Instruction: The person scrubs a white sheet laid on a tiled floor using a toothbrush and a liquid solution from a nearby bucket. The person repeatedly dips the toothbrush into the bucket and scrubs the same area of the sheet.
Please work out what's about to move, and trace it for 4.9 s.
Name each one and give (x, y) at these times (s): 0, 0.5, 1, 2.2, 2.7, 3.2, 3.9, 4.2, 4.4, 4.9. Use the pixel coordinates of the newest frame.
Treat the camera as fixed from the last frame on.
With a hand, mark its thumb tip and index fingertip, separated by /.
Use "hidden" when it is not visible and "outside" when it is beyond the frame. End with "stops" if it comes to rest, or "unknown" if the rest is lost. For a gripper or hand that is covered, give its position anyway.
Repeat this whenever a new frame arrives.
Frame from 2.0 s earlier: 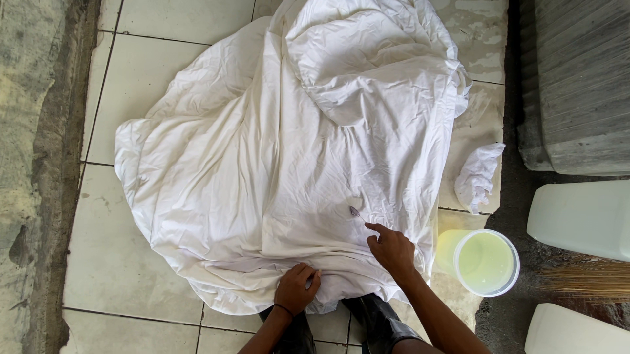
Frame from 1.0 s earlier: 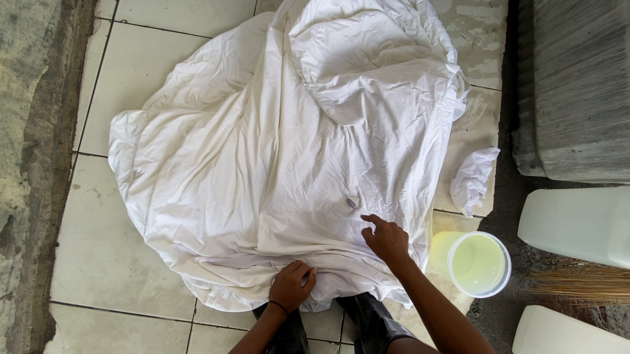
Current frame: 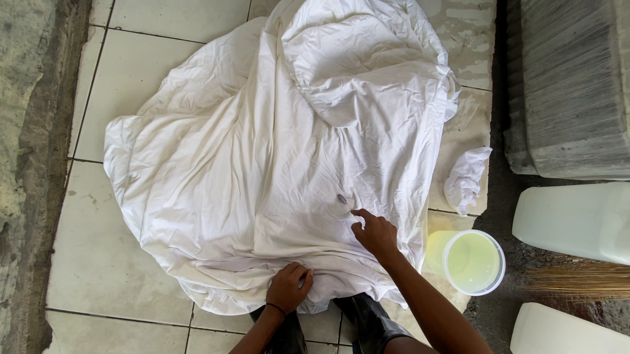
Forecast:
purple and white toothbrush: (351, 210) (349, 209) (351, 210) (340, 220) (344, 214) (354, 208) (354, 220) (351, 214) (354, 219) (352, 219)
right hand: (362, 227)/(354, 214) (360, 225)/(351, 212) (361, 227)/(353, 214) (351, 238)/(343, 225) (355, 230)/(347, 218) (362, 225)/(357, 211) (362, 237)/(357, 224) (360, 231)/(354, 218) (363, 238)/(357, 223) (362, 236)/(356, 223)

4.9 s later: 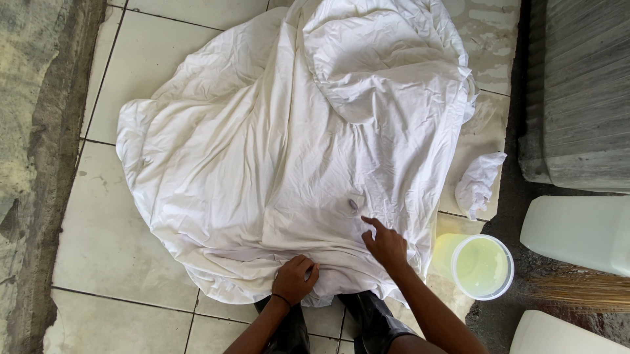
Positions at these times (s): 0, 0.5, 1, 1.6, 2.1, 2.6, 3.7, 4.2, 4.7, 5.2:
purple and white toothbrush: (361, 216) (360, 208) (360, 210) (356, 204) (357, 204) (358, 206) (358, 220) (348, 224) (350, 216) (350, 210)
right hand: (370, 234)/(365, 220) (369, 226)/(363, 212) (369, 228)/(362, 214) (367, 221)/(359, 207) (366, 221)/(358, 207) (367, 222)/(359, 209) (367, 239)/(360, 225) (357, 242)/(350, 227) (358, 229)/(353, 217) (361, 226)/(352, 213)

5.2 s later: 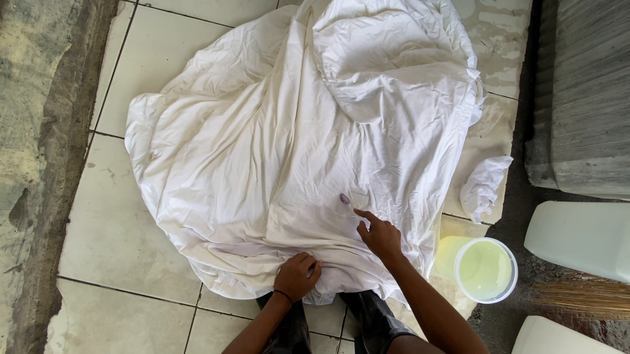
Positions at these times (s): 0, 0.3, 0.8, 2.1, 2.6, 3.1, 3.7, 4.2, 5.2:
purple and white toothbrush: (354, 209) (354, 220) (350, 210) (348, 222) (359, 222) (363, 215) (368, 207) (370, 210) (368, 217)
right hand: (364, 225)/(357, 213) (363, 235)/(356, 222) (360, 225)/(353, 214) (356, 238)/(350, 225) (368, 239)/(362, 226) (370, 230)/(365, 218) (375, 222)/(368, 211) (375, 225)/(370, 214) (371, 229)/(368, 216)

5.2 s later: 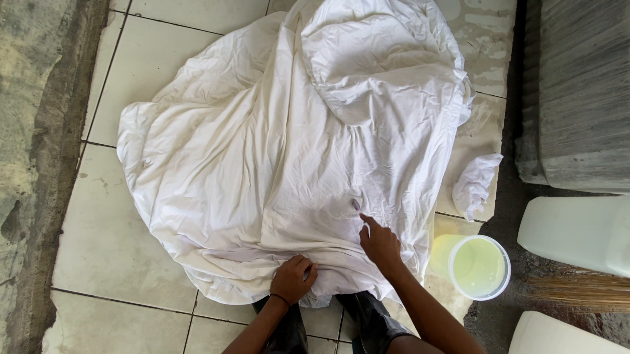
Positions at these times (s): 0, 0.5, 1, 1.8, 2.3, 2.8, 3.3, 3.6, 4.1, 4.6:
purple and white toothbrush: (362, 216) (362, 212) (361, 217) (360, 209) (357, 222) (368, 209) (352, 216) (347, 221) (349, 220) (354, 210)
right hand: (365, 228)/(362, 216) (367, 224)/(360, 210) (362, 230)/(359, 213) (361, 223)/(359, 205) (362, 237)/(357, 218) (371, 224)/(367, 206) (358, 229)/(353, 211) (354, 236)/(347, 218) (355, 235)/(349, 219) (362, 226)/(355, 209)

